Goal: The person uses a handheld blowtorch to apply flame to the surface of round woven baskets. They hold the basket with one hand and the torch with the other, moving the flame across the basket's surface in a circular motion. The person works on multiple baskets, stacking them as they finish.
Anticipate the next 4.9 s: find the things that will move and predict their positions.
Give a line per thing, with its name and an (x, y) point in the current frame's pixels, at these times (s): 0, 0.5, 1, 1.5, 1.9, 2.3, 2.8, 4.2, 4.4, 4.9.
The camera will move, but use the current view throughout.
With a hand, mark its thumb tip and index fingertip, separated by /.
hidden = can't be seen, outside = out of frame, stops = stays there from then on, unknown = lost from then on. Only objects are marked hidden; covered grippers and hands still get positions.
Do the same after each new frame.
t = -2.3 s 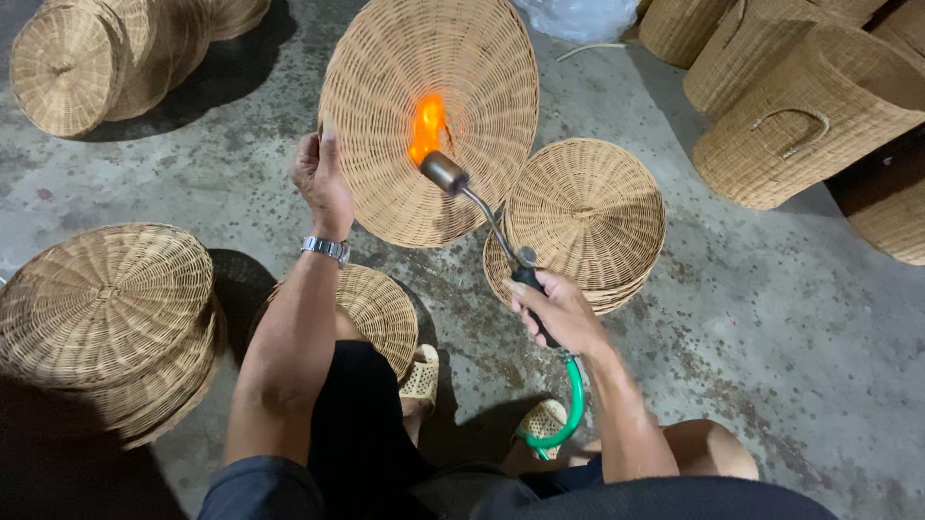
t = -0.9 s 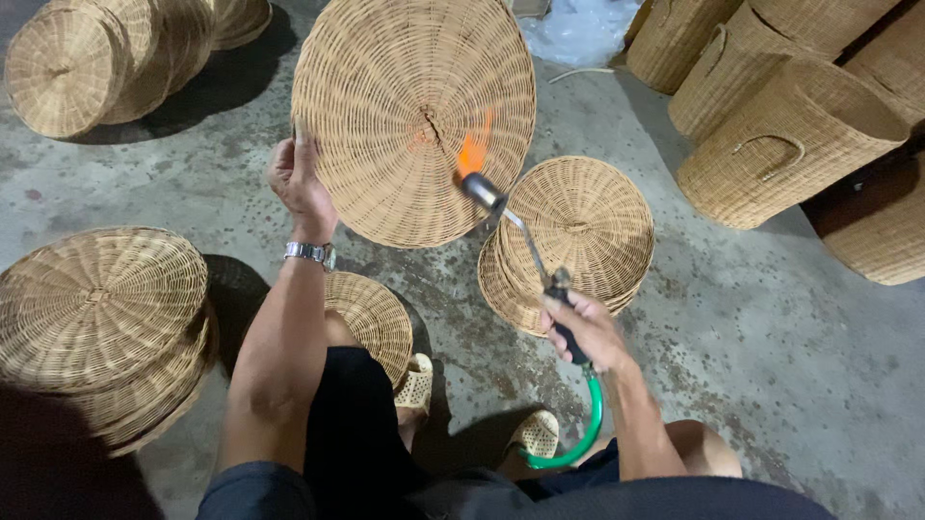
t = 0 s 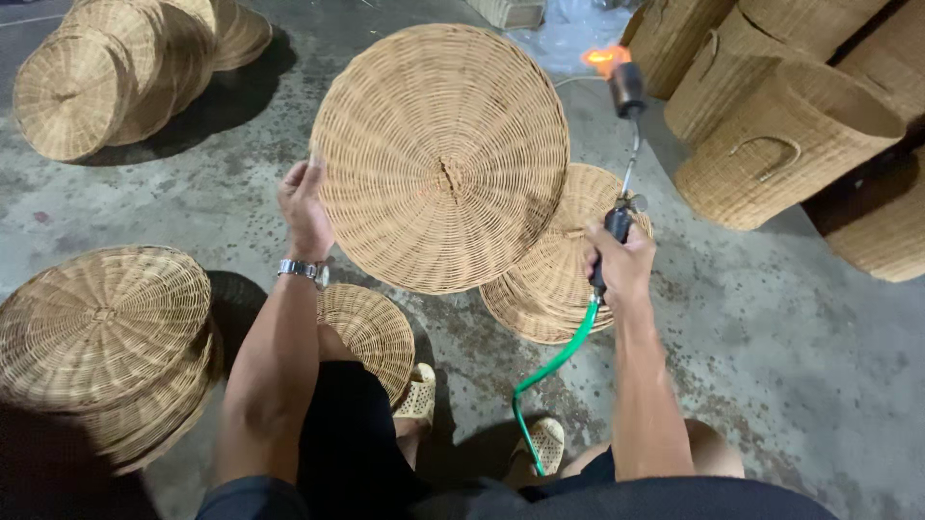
blowtorch with green hose: (627, 181) (635, 167) (554, 182) (528, 238) (529, 255) (514, 288) (520, 243) (553, 251) (573, 247) (565, 245)
round woven basket lid: (441, 159) (475, 174) (515, 289) (484, 181) (447, 135) (404, 113) (416, 122) (426, 145) (427, 154) (432, 171)
left hand: (316, 163)/(327, 167) (352, 168)/(343, 159) (473, 267)/(457, 258) (415, 179)/(417, 191) (358, 169)/(365, 163) (316, 151)/(321, 138) (322, 162)/(331, 153) (325, 164)/(331, 162) (329, 172)/(336, 168) (339, 175)/(346, 170)
right hand: (588, 224)/(595, 234) (590, 218)/(607, 215) (556, 249)/(580, 239) (546, 280)/(549, 299) (531, 299)/(534, 320) (528, 328)/(534, 348) (531, 285)/(534, 304) (562, 287)/(558, 306) (569, 277)/(564, 296) (570, 275)/(567, 295)

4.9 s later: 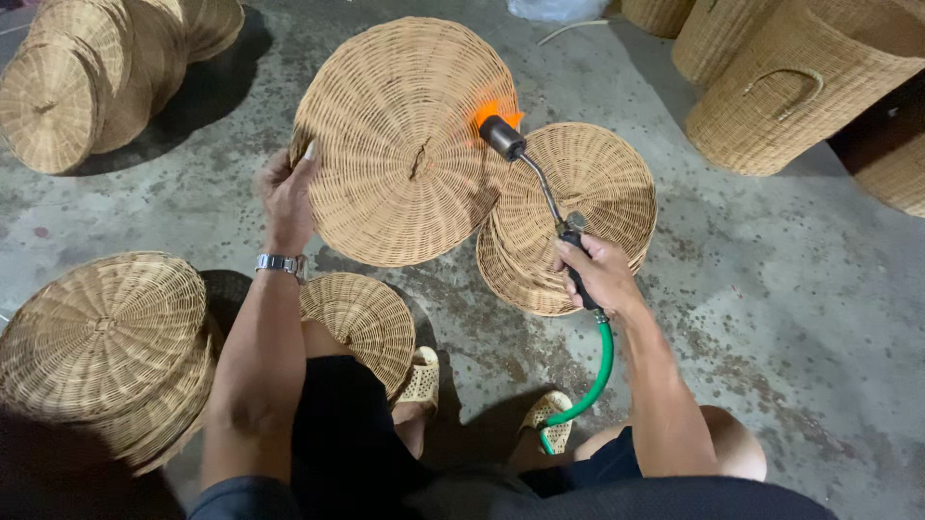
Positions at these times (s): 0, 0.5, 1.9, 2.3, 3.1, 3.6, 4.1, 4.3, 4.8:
blowtorch with green hose: (554, 209) (550, 180) (562, 210) (584, 230) (525, 275) (509, 178) (588, 247) (615, 201) (631, 208)
round woven basket lid: (406, 143) (409, 160) (406, 182) (409, 143) (381, 88) (436, 124) (391, 105) (417, 118) (416, 221)
left hand: (307, 158)/(314, 152) (329, 156)/(317, 181) (358, 168)/(335, 176) (317, 156)/(296, 175) (285, 144)/(292, 126) (322, 156)/(337, 148) (270, 141)/(285, 130) (292, 146)/(304, 140) (399, 207)/(412, 196)
right hand: (561, 241)/(560, 262) (547, 216)/(552, 237) (584, 252)/(589, 276) (595, 262)/(595, 284) (547, 317)/(550, 335) (523, 228)/(531, 248) (600, 284)/(604, 306) (611, 245)/(612, 265) (625, 245)/(623, 264)

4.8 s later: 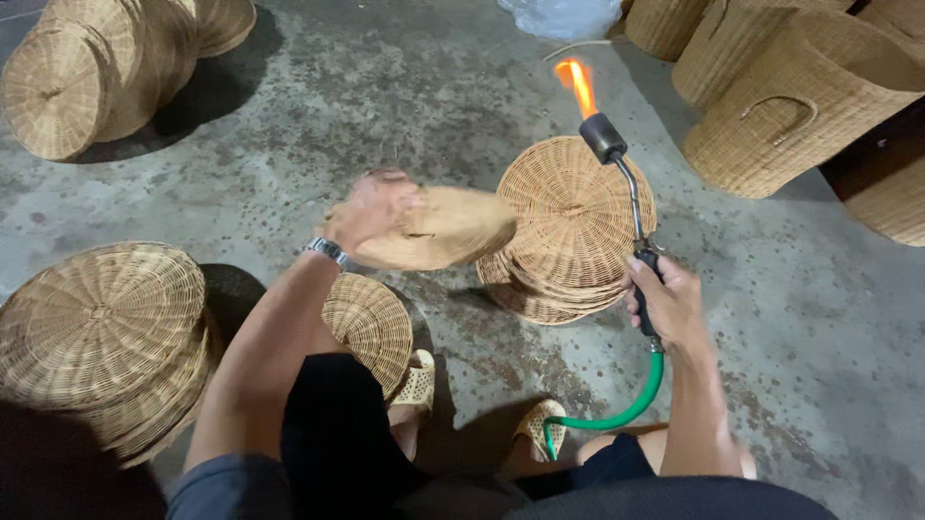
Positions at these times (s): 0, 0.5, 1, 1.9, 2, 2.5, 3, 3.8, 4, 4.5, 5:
blowtorch with green hose: (637, 224) (675, 252) (681, 259) (550, 229) (552, 222) (547, 208) (569, 215) (526, 214) (552, 190) (563, 237) (582, 206)
round woven basket lid: (425, 227) (372, 244) (366, 237) (429, 177) (433, 180) (436, 187) (436, 184) (445, 168) (445, 168) (431, 142) (428, 145)
left hand: (409, 212)/(423, 202) (364, 246)/(354, 224) (369, 203)/(348, 182) (340, 154)/(342, 150) (344, 156)/(347, 150) (362, 160)/(361, 153) (360, 160)/(361, 155) (353, 153)/(362, 144) (347, 154)/(355, 143) (324, 148)/(333, 133) (317, 148)/(325, 136)
right hand: (630, 260)/(628, 279) (665, 286)/(659, 300) (669, 288)/(663, 306) (551, 265)/(552, 284) (550, 257)/(552, 278) (546, 247)/(548, 270) (565, 245)/(563, 266) (537, 256)/(538, 276) (551, 231)/(552, 251) (562, 275)/(558, 294) (579, 240)/(576, 260)

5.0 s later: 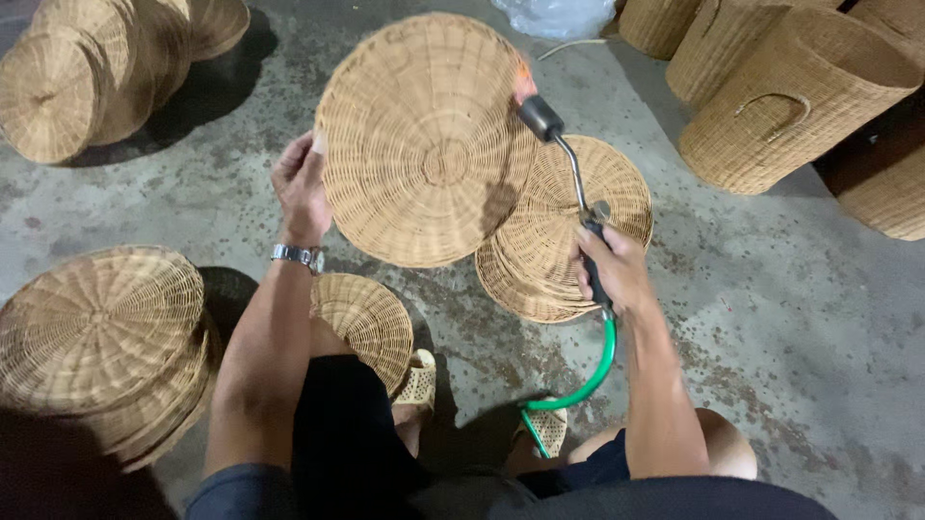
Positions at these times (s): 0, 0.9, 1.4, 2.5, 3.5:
blowtorch with green hose: (581, 199) (575, 240) (560, 237) (596, 200) (577, 150)
round woven basket lid: (426, 140) (403, 113) (398, 111) (434, 112) (468, 268)
left hand: (316, 145)/(323, 132) (285, 138)/(288, 126) (282, 138)/(284, 126) (299, 140)/(309, 128) (438, 211)/(437, 194)
right hand: (579, 232)/(575, 253) (577, 273)/(572, 292) (562, 269)/(557, 286) (570, 225)/(566, 223) (550, 225)/(572, 204)

